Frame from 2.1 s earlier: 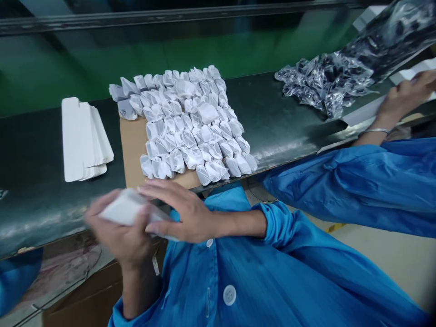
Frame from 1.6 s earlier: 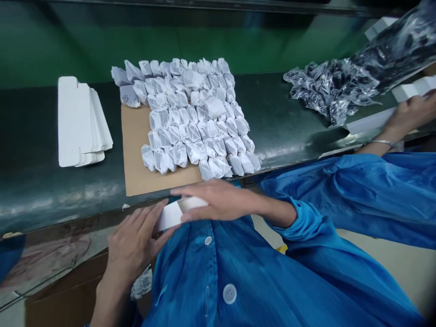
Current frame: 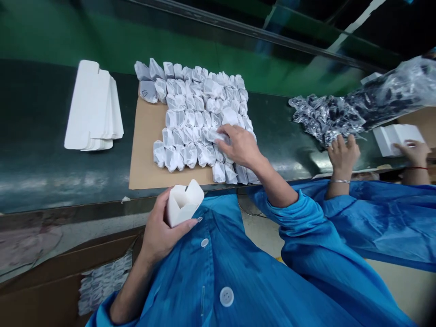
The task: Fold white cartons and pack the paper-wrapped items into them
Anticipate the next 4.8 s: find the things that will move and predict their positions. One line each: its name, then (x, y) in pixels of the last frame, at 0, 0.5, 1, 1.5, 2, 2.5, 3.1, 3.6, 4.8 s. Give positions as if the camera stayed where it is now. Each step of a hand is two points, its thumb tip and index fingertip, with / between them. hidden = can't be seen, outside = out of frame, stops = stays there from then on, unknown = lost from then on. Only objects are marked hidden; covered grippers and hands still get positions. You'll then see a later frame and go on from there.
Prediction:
white carton: (183, 205) (176, 205) (172, 202) (157, 209) (152, 207) (142, 201) (282, 140) (282, 140) hidden
white carton: (83, 104) (83, 104) (83, 104) (83, 104) (83, 104) (83, 104) (78, 100) (171, 140) (174, 193)
paper-wrapped item: (216, 136) (216, 133) (213, 145) (196, 191) (188, 186) hidden hidden hidden hidden
left hand: (192, 216)/(173, 188) (185, 208)/(177, 189) (179, 208)/(190, 205) (177, 208)/(199, 208) (176, 203)/(194, 200) (189, 193)/(207, 188) (92, 112)/(68, 107) (156, 173)/(140, 155) (182, 214)/(133, 177)
right hand: (216, 141)/(216, 132) (218, 142)/(212, 128) (218, 148)/(207, 135) (193, 192)/(190, 184) (190, 190)/(195, 178) (193, 176)/(192, 181) (293, 111)/(292, 113) (187, 152)/(175, 140) (192, 207)/(191, 181)

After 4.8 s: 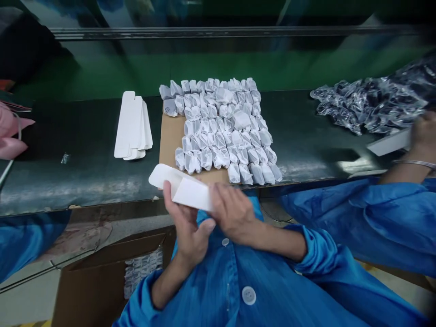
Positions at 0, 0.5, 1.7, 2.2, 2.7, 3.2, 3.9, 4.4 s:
white carton: (192, 192) (190, 207) (196, 209) (159, 188) (201, 196) (201, 208) (200, 201) (193, 213)
paper-wrapped item: (242, 119) (242, 119) (242, 119) (242, 119) (242, 119) (242, 119) (229, 200) (208, 194)
left hand: (198, 209)/(160, 179) (205, 200)/(190, 181) (207, 196)/(191, 170) (151, 176)/(131, 164) (206, 208)/(194, 186) (211, 211)/(193, 184) (205, 210)/(216, 208) (200, 216)/(215, 213)
right hand: (209, 206)/(207, 182) (201, 188)/(193, 184) (195, 191)/(191, 187) (190, 208)/(185, 170) (227, 121)/(229, 110) (247, 105)/(246, 101) (239, 199)/(218, 186) (214, 201)/(203, 199)

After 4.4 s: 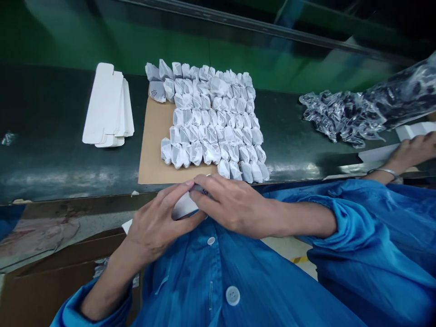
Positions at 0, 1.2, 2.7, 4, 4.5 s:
white carton: (177, 209) (289, 149) (289, 149) hidden hidden
white carton: (99, 104) (102, 105) (189, 201) (179, 194) (179, 203)
left hand: (186, 214)/(203, 211) (104, 113)/(89, 113) (168, 201)/(168, 191) (193, 187)/(180, 168) (195, 190)/(178, 157)
right hand: (204, 199)/(192, 195) (290, 114)/(290, 106) (204, 212)/(194, 182) (189, 148)/(192, 156) (183, 177)/(175, 178)

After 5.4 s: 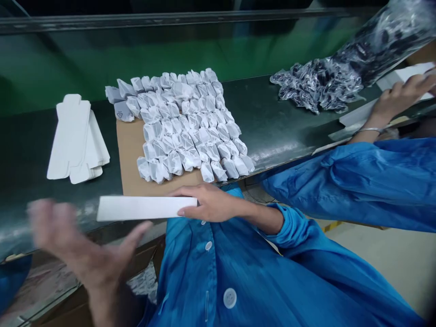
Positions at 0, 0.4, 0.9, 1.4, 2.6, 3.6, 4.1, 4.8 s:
white carton: (147, 208) (181, 226) (182, 225) (171, 210) (164, 225) (272, 116) (264, 111) (264, 111)
white carton: (68, 138) (68, 138) (68, 138) (68, 138) (68, 138) (68, 138) outside (175, 207)
paper-wrapped item: (207, 172) (203, 168) (203, 139) (203, 129) (175, 207) hidden hidden hidden
left hand: (153, 217)/(115, 193) (184, 237)/(176, 209) (190, 236)/(172, 204) (182, 219)/(180, 207) (178, 223)/(191, 211) (72, 145)/(59, 145) (38, 139)/(26, 141) (150, 208)/(153, 203)
right hand: (173, 220)/(161, 203) (207, 175)/(206, 175) (208, 137)/(205, 130) (205, 143)/(198, 127) (190, 209)/(171, 201) (291, 94)/(290, 97) (208, 127)/(203, 116) (194, 215)/(179, 185)

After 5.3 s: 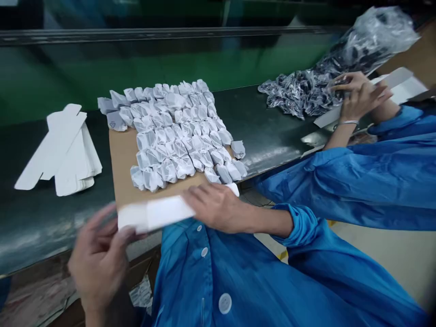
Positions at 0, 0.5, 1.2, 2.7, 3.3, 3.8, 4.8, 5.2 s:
white carton: (170, 211) (156, 215) (161, 228) (119, 223) (196, 222) (182, 217) (160, 234) (254, 129)
left hand: (128, 226)/(117, 211) (175, 206)/(139, 181) (181, 209)/(161, 193) (109, 214)/(72, 203) (194, 232)/(182, 209) (191, 222)/(180, 206) (183, 223)/(177, 217) (61, 161)/outside
right hand: (189, 204)/(181, 189) (168, 215)/(156, 187) (156, 205)/(165, 193) (161, 234)/(150, 192) (236, 150)/(246, 147) (237, 167)/(232, 147) (183, 231)/(156, 212) (263, 103)/(259, 89)

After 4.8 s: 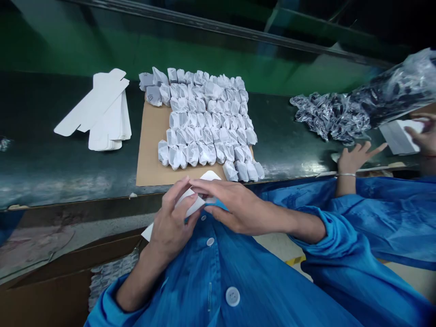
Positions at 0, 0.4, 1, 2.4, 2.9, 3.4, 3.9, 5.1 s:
white carton: (185, 205) (289, 135) (303, 132) hidden hidden hidden hidden hidden
white carton: (92, 103) (92, 103) (123, 64) (183, 172) (184, 189) (188, 194) (184, 203) (186, 217)
left hand: (201, 204)/(202, 196) (110, 115)/(61, 94) (145, 130)/(142, 133) (188, 195)/(143, 157) (199, 191)/(187, 172) (203, 188)/(169, 160) (198, 200)/(180, 172) (196, 225)/(184, 189)
right hand: (206, 209)/(187, 185) (307, 112)/(305, 98) (216, 141)/(214, 117) (203, 187)/(203, 162) (208, 159)/(197, 155) (188, 175)/(187, 170) (183, 198)/(174, 188) (227, 177)/(228, 177)

